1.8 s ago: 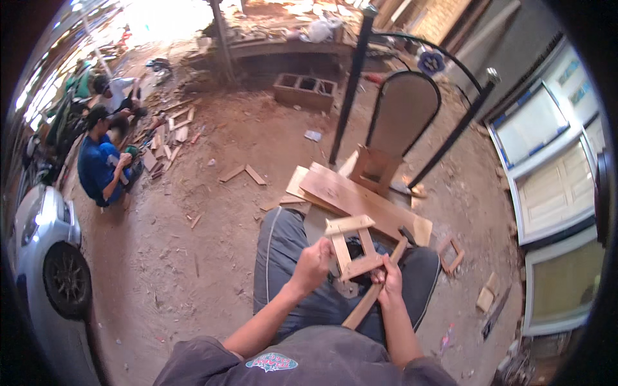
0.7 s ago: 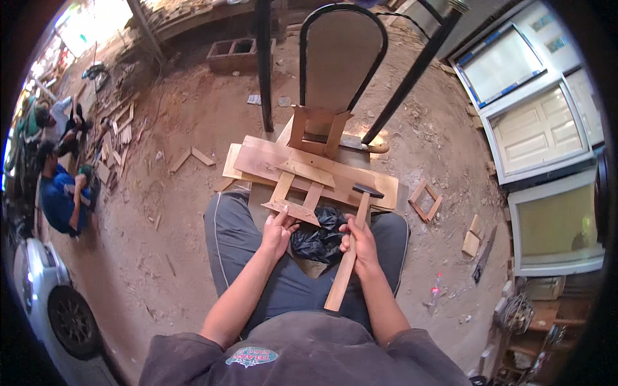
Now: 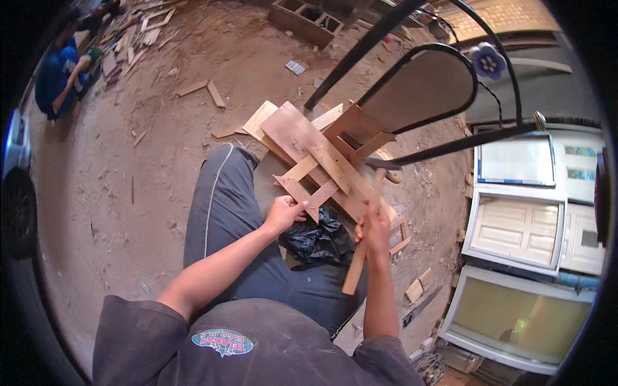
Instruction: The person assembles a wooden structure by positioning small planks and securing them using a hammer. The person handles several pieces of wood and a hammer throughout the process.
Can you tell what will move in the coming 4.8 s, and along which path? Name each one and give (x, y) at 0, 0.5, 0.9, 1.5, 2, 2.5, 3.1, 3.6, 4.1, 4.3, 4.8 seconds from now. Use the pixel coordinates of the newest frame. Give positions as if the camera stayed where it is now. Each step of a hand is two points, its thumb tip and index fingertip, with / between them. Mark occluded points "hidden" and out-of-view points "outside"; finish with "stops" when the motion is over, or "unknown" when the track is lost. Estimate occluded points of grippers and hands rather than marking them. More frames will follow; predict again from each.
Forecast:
hammer with wooden handle: (368, 227) (372, 223) (366, 225) (380, 222) (357, 228) (369, 222) (354, 224) (364, 220) (356, 218) (350, 221) (349, 219)
left hand: (306, 202)/(305, 203) (310, 202)/(310, 204) (309, 203)/(309, 205) (312, 203)/(312, 203) (309, 195)/(311, 203) (312, 194)/(314, 203) stops
right hand: (370, 205)/(363, 205) (373, 206)/(366, 209) (366, 209)/(363, 213) (386, 211)/(377, 214) (353, 216)/(349, 217) (366, 206)/(362, 211) (350, 209)/(351, 218) (356, 208)/(359, 212) (350, 207)/(353, 214) (344, 208)/(351, 213) (343, 202)/(344, 209)

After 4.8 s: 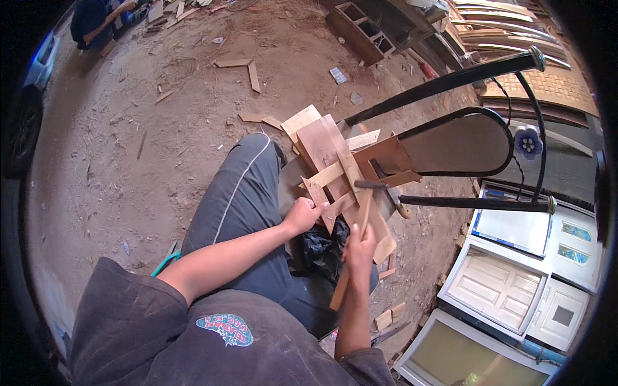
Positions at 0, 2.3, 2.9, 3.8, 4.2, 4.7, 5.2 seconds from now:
hammer with wooden handle: (355, 241) (373, 218) (364, 221) (357, 292) (369, 318) (373, 325) (380, 326)
light wooden slat frame: (334, 189) (337, 191) (338, 192) (355, 197) (349, 290) (361, 289) (369, 299)
left hand: (328, 205)/(311, 218) (330, 204)/(316, 218) (329, 205)/(320, 217) (334, 219)/(342, 203) (326, 273)/(348, 284) (341, 266)/(346, 264) (355, 286)/(355, 286)
right hand: (355, 224)/(353, 230) (364, 207)/(367, 213) (357, 210)/(361, 214) (367, 280)/(358, 281) (380, 308)/(373, 297) (375, 314)/(379, 308) (378, 319)/(383, 312)

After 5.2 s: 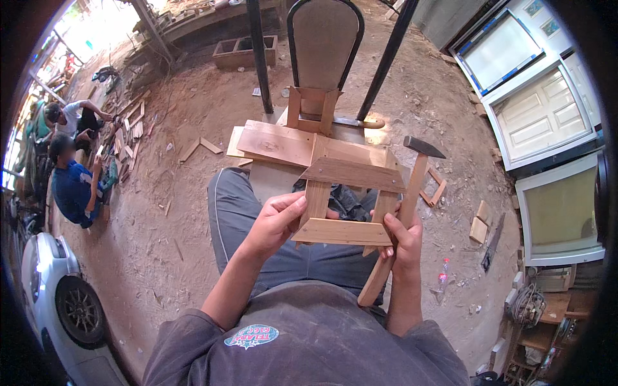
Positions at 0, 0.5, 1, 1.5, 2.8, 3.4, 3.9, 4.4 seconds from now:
hammer with wooden handle: (401, 222) (403, 219) (384, 227) (396, 224) (391, 228) stops
light wooden slat frame: (350, 202) (350, 204) (332, 212) (313, 144) (313, 112) (340, 108) (343, 118) (343, 118)
brown wooden slat frame: (312, 110) (312, 110) (312, 110) (312, 110) (312, 110) (345, 99) (348, 109) (349, 106)
left hand: (302, 195)/(324, 201) (303, 200)/(327, 203) (282, 192)/(294, 194) (277, 139)/(280, 132) (296, 104)/(291, 101) (317, 95)/(312, 92) (322, 105)/(316, 99) (306, 197)/(306, 193)
right hand: (387, 215)/(393, 207) (391, 216)/(396, 206) (368, 219)/(374, 212) (389, 205)/(388, 206) (390, 214)/(384, 215) (390, 215)/(382, 216) (389, 216)/(383, 217) (387, 211)/(380, 213)

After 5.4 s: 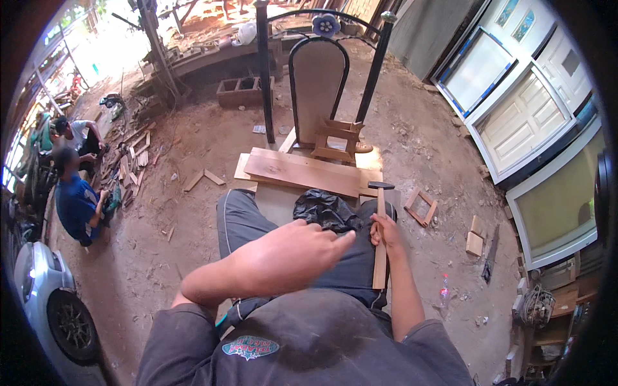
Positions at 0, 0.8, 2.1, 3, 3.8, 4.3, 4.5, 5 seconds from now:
hammer with wooden handle: (380, 234) (383, 231) (312, 210) (351, 224) (357, 222) (363, 222) (368, 226) (373, 231)
left hand: (327, 260)/(353, 228) outside (325, 242)/(316, 235) (319, 240)/(322, 217) (327, 230)/(323, 212) (229, 187)/(234, 194) (235, 188)/(234, 191) (245, 201)/(242, 199)
right hand: (375, 213)/(373, 217) (381, 210)/(377, 212) (305, 187)/(305, 194) (339, 215)/(337, 216) (344, 217)/(348, 220) (363, 243)/(373, 226) (367, 253)/(374, 236) (365, 255)/(374, 244)

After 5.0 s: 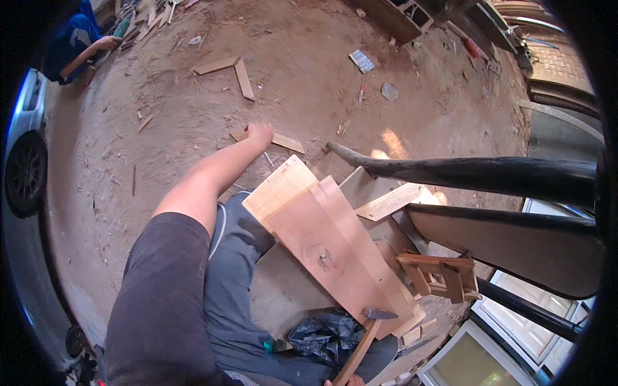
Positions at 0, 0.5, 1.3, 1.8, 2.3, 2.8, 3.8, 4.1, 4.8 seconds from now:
hammer with wooden handle: (355, 359) (353, 361) (358, 356) (350, 354) (347, 341) (348, 362) stops
small angle-cut plank: (287, 143) (287, 145) (268, 145) (264, 149) (171, 161) outside (284, 378) (278, 372) outside
small angle-cut plank: (239, 136) hidden hidden hidden (184, 172) outside (301, 368) (300, 364) (322, 380)
left hand: (266, 136)/(264, 129) (265, 143)/(266, 132) (253, 158)/(249, 141) (255, 160)/(250, 151) (183, 149)/(184, 156) (298, 379)/(304, 365) (277, 318)/(287, 311) (286, 331)/(283, 306) (293, 355)/(304, 339)
right hand: (326, 379)/(342, 376) (323, 384)/outside (325, 381)/(337, 379) (323, 379)/(338, 375) (322, 363)/(338, 359) (316, 378)/(309, 361) (315, 345)/(300, 338) (292, 345)/(297, 331) (319, 364)/(331, 354)

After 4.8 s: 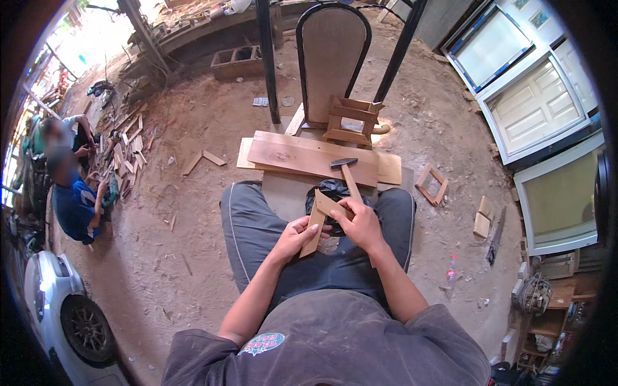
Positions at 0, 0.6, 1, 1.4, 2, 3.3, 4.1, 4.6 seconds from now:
small angle-cut plank: (313, 230) (306, 244) (305, 243) (305, 241) (307, 232) (321, 254) (303, 237) (324, 209)
small angle-cut plank: (330, 206) (325, 217) (323, 216) (321, 215) (324, 217) (378, 232) (313, 198) hidden
left hand: (318, 224)/(322, 216) (314, 219)/(314, 222) (312, 217)/(316, 217) (311, 215)/(315, 216) (315, 219)/(318, 218) (335, 235)/(336, 222) (312, 219)/(300, 203) (363, 235)/(308, 182)
right hand: (333, 212)/(340, 206) (328, 222)/(334, 219) (325, 222)/(332, 218) (324, 221)/(331, 218) (326, 224)/(331, 221) (380, 231)/(377, 223) (317, 203)/(320, 191) (315, 246)/(315, 230)

